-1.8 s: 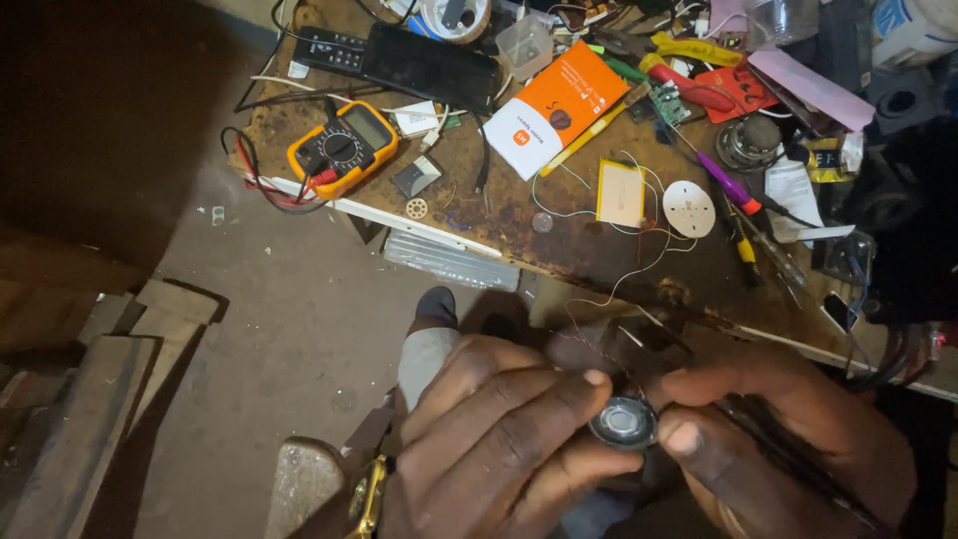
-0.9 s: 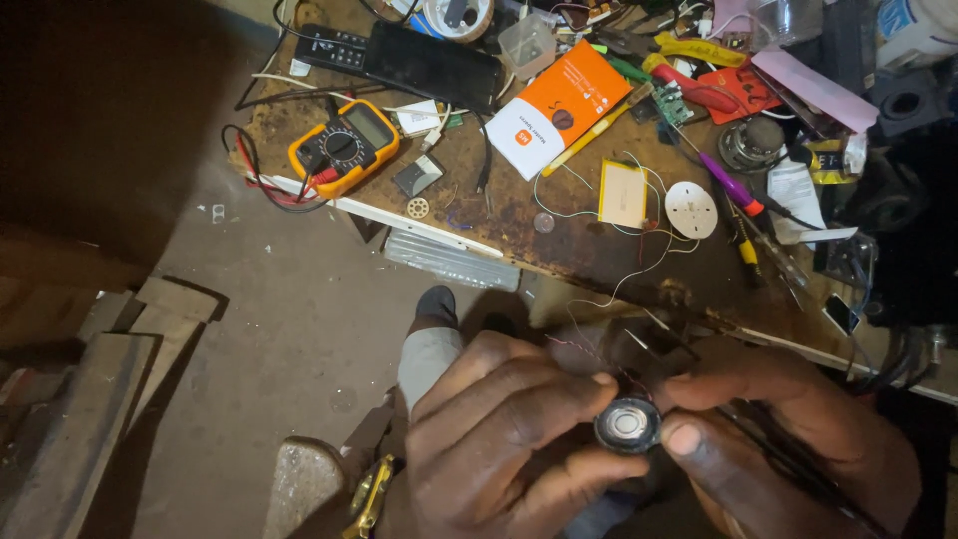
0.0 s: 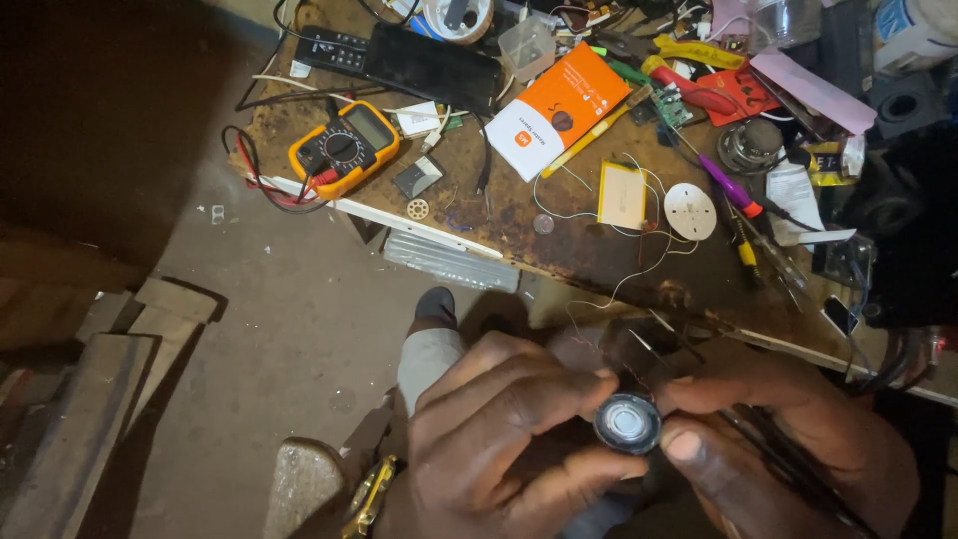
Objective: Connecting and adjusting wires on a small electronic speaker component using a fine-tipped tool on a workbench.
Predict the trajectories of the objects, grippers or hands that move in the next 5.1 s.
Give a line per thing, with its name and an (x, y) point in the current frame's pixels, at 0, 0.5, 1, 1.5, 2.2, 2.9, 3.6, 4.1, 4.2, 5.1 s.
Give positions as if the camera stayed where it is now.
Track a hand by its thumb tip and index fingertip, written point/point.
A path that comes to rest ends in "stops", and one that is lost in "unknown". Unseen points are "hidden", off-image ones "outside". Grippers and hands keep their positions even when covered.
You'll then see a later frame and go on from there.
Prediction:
small round speaker with red and black wires: (627, 422) (625, 421) (624, 421) (625, 423) (625, 418) (624, 414) (623, 410) (622, 410) (621, 410) (626, 402)
black fine-tipped tweezers: (754, 425) (755, 426) (749, 427) (748, 432) (730, 454) (712, 475) (712, 476) (720, 466) (723, 467) (711, 474)
left hand: (641, 460)/(603, 380) (643, 464)/(610, 377) (641, 466)/(611, 371) (641, 459)/(617, 372) (641, 444)/(603, 374) (642, 430)/(601, 378) (642, 432)/(600, 375) (644, 440)/(595, 374) (643, 437)/(595, 373) (635, 424)/(601, 372)
right hand: (679, 444)/(682, 390) (687, 451)/(684, 391) (681, 450)/(676, 391) (679, 447)/(682, 392) (731, 440)/(676, 445) (640, 460)/(680, 446) (632, 451)/(664, 436) (664, 462)/(680, 446) (673, 464)/(681, 446) (630, 441)/(664, 431)

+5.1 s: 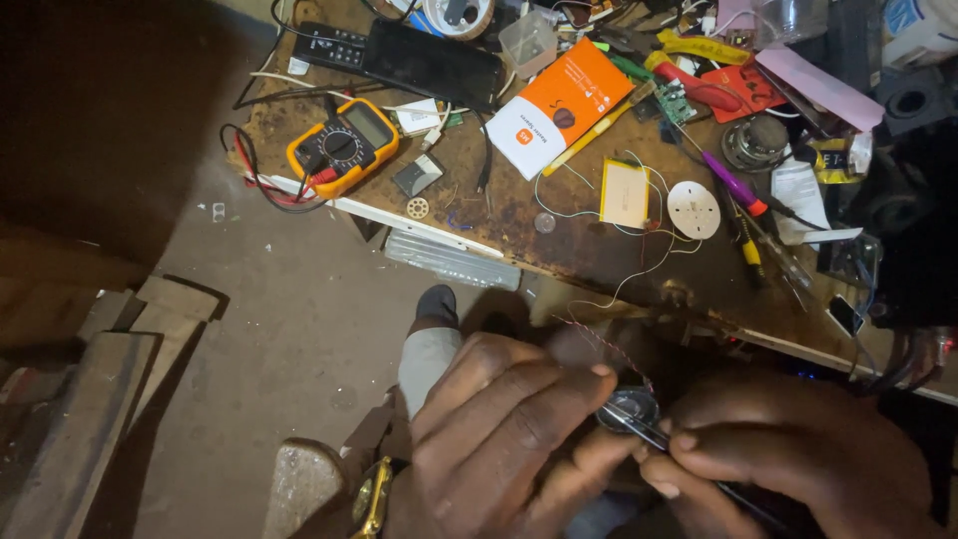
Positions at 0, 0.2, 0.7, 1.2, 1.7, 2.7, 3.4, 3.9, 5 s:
small round speaker with red and black wires: (629, 409) (627, 409) (627, 409) (627, 410) (625, 406) (626, 419) (617, 423) (614, 425) (632, 424)
black fine-tipped tweezers: (716, 481) (715, 483) (717, 485) (721, 477) (786, 420) (715, 420) (733, 407) (719, 462) (723, 467)
left hand: (639, 432)/(603, 378) (634, 427)/(603, 380) (637, 430)/(604, 382) (640, 430)/(602, 381) (642, 436)/(600, 373) (644, 459)/(604, 379) (636, 441)/(596, 393) (632, 446)/(593, 394) (637, 428)/(608, 409)
right hand: (633, 446)/(668, 436) (632, 440)/(665, 436) (635, 434)/(671, 438) (641, 450)/(680, 447) (811, 472)/(776, 387) (641, 393)/(638, 365) (691, 410)/(680, 336) (669, 443)/(670, 406) (675, 374)/(708, 426)

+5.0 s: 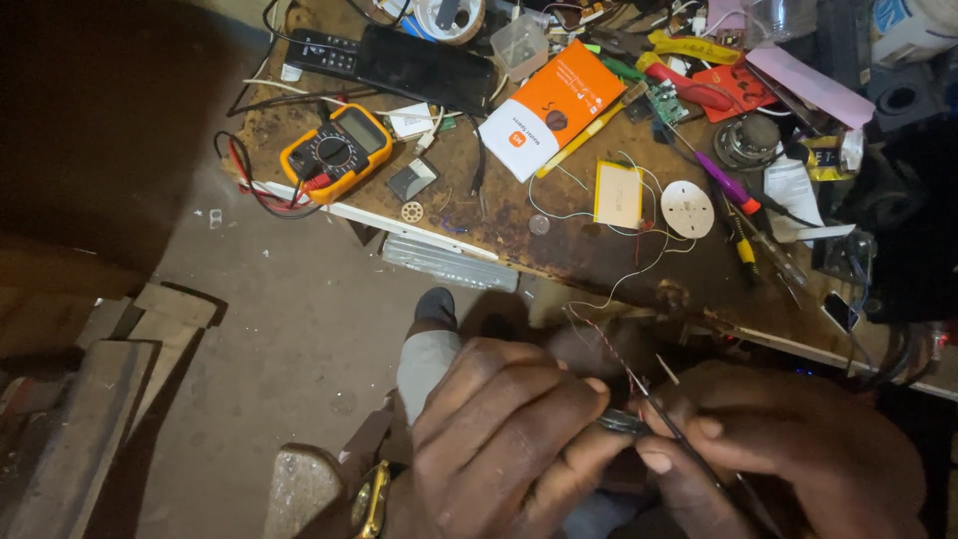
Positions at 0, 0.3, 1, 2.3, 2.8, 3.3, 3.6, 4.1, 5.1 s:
small round speaker with red and black wires: (623, 424) (625, 419) (621, 423) (621, 427) (621, 426) (617, 427) (607, 415) (602, 408) (612, 413)
black fine-tipped tweezers: (714, 464) (712, 449) (723, 430) (724, 430) (727, 436) (718, 454) (716, 487) (718, 477) (712, 463)
left hand: (627, 427)/(598, 409) (630, 434)/(603, 393) (587, 415)/(614, 407) (587, 424)/(610, 407) (589, 427)/(618, 407) (593, 429)/(603, 403) (576, 409)/(591, 393) (573, 407)/(609, 378) (586, 418)/(635, 378)
right hand: (666, 373)/(699, 424) (663, 426)/(681, 414) (662, 446)/(692, 387) (662, 445)/(696, 394) (659, 433)/(679, 399) (657, 441)/(694, 414) (680, 490)/(725, 465) (689, 503)/(682, 488) (687, 475)/(665, 457)

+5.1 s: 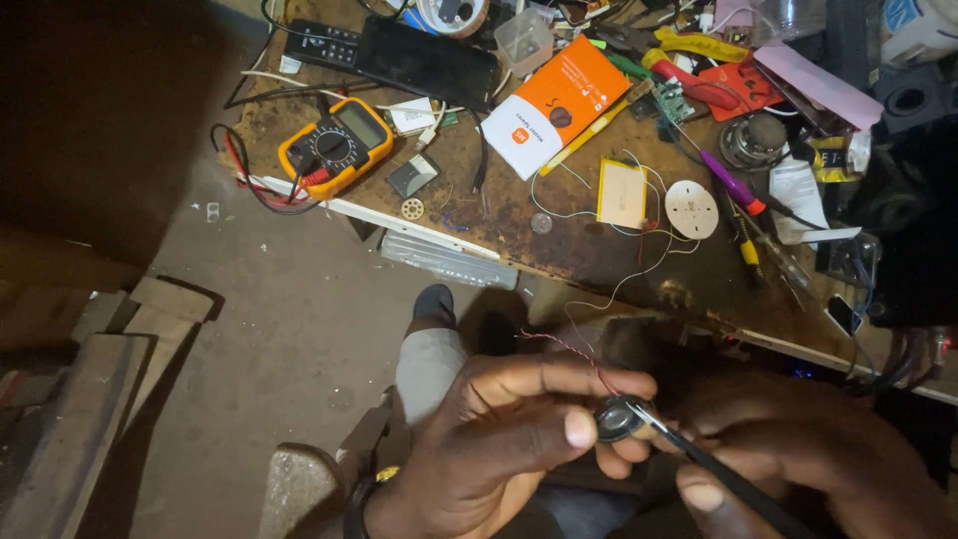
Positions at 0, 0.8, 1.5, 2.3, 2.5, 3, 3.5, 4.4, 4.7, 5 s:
black fine-tipped tweezers: (721, 473) (718, 482) (722, 481) (716, 479) (713, 478) (717, 482) (719, 483) (711, 485) (705, 483) (704, 494)
left hand: (592, 425)/(641, 384) (590, 429)/(629, 400) (588, 422)/(640, 388) (594, 430)/(624, 395) (590, 426)/(633, 391) (586, 425)/(637, 396) (585, 427)/(641, 401) (596, 428)/(623, 395) (597, 427)/(627, 390) (598, 433)/(635, 394)
right hand: (695, 486)/(673, 466) (671, 478)/(675, 454) (695, 499)/(691, 477) (676, 472)/(671, 462) (665, 469)/(649, 465) (691, 480)/(689, 471) (708, 507)/(689, 507) (672, 482)/(661, 485) (690, 468)/(657, 461) (668, 490)/(648, 480)

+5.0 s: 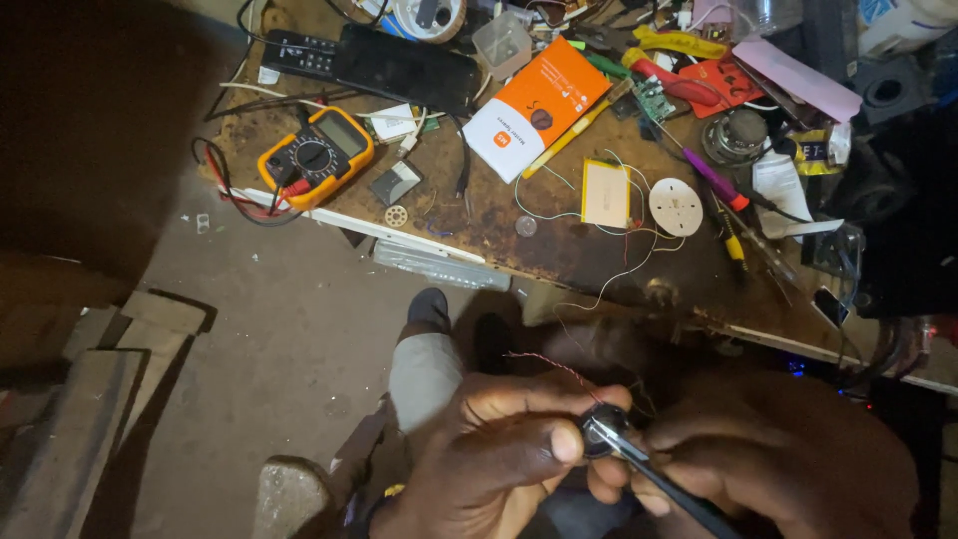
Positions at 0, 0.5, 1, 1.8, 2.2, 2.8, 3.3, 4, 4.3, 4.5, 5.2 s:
small round speaker with red and black wires: (603, 430) (601, 425) (601, 427) (602, 427) (600, 425) (569, 433) (573, 430) (593, 421) stops
black fine-tipped tweezers: (680, 496) (696, 483) (691, 483) (685, 487) (692, 479) (742, 485) (740, 475) (706, 476) (704, 469) stops
left hand: (575, 438)/(613, 396) (571, 423)/(626, 389) (575, 430)/(626, 391) (573, 433)/(623, 398) (572, 433)/(623, 390) (582, 441)/(582, 381) (577, 459)/(575, 375) (560, 423)/(578, 407) (559, 407)/(568, 403) (562, 413)/(578, 408) (567, 424)/(608, 387)
right hand: (642, 494)/(626, 482) (665, 473)/(662, 460) (651, 472)/(652, 467) (668, 493)/(642, 450) (673, 469)/(651, 476) (705, 496)/(688, 515) (708, 494)/(702, 496) (677, 484)/(670, 460) (670, 471)/(671, 451) (660, 472)/(656, 455) (662, 470)/(658, 454)

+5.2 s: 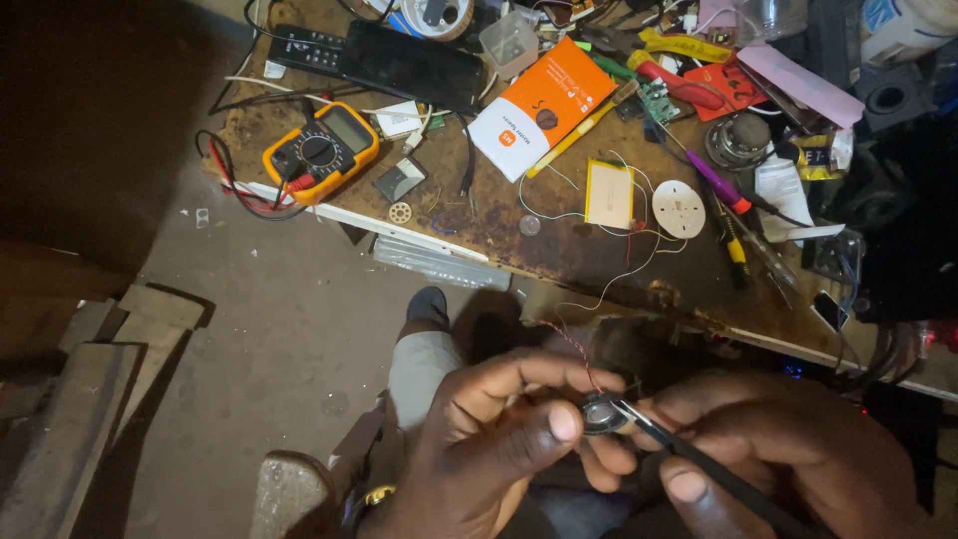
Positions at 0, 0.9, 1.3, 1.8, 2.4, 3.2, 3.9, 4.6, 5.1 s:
black fine-tipped tweezers: (708, 466) (703, 472) (704, 481) (704, 485) (707, 466) (719, 453) (719, 437) (687, 479) (715, 481)
left hand: (573, 420)/(613, 384) (580, 433)/(615, 388) (583, 437)/(614, 392) (579, 436)/(602, 397) (579, 422)/(605, 397) (583, 432)/(604, 401) (600, 452)/(584, 404) (593, 456)/(584, 412) (596, 454)/(596, 415)
right hand: (667, 466)/(663, 451) (669, 476)/(669, 457) (669, 482)/(671, 469) (683, 513)/(685, 485) (671, 464)/(649, 483) (679, 449)/(634, 448) (676, 443)/(659, 415) (640, 435)/(622, 431) (655, 466)/(645, 441)

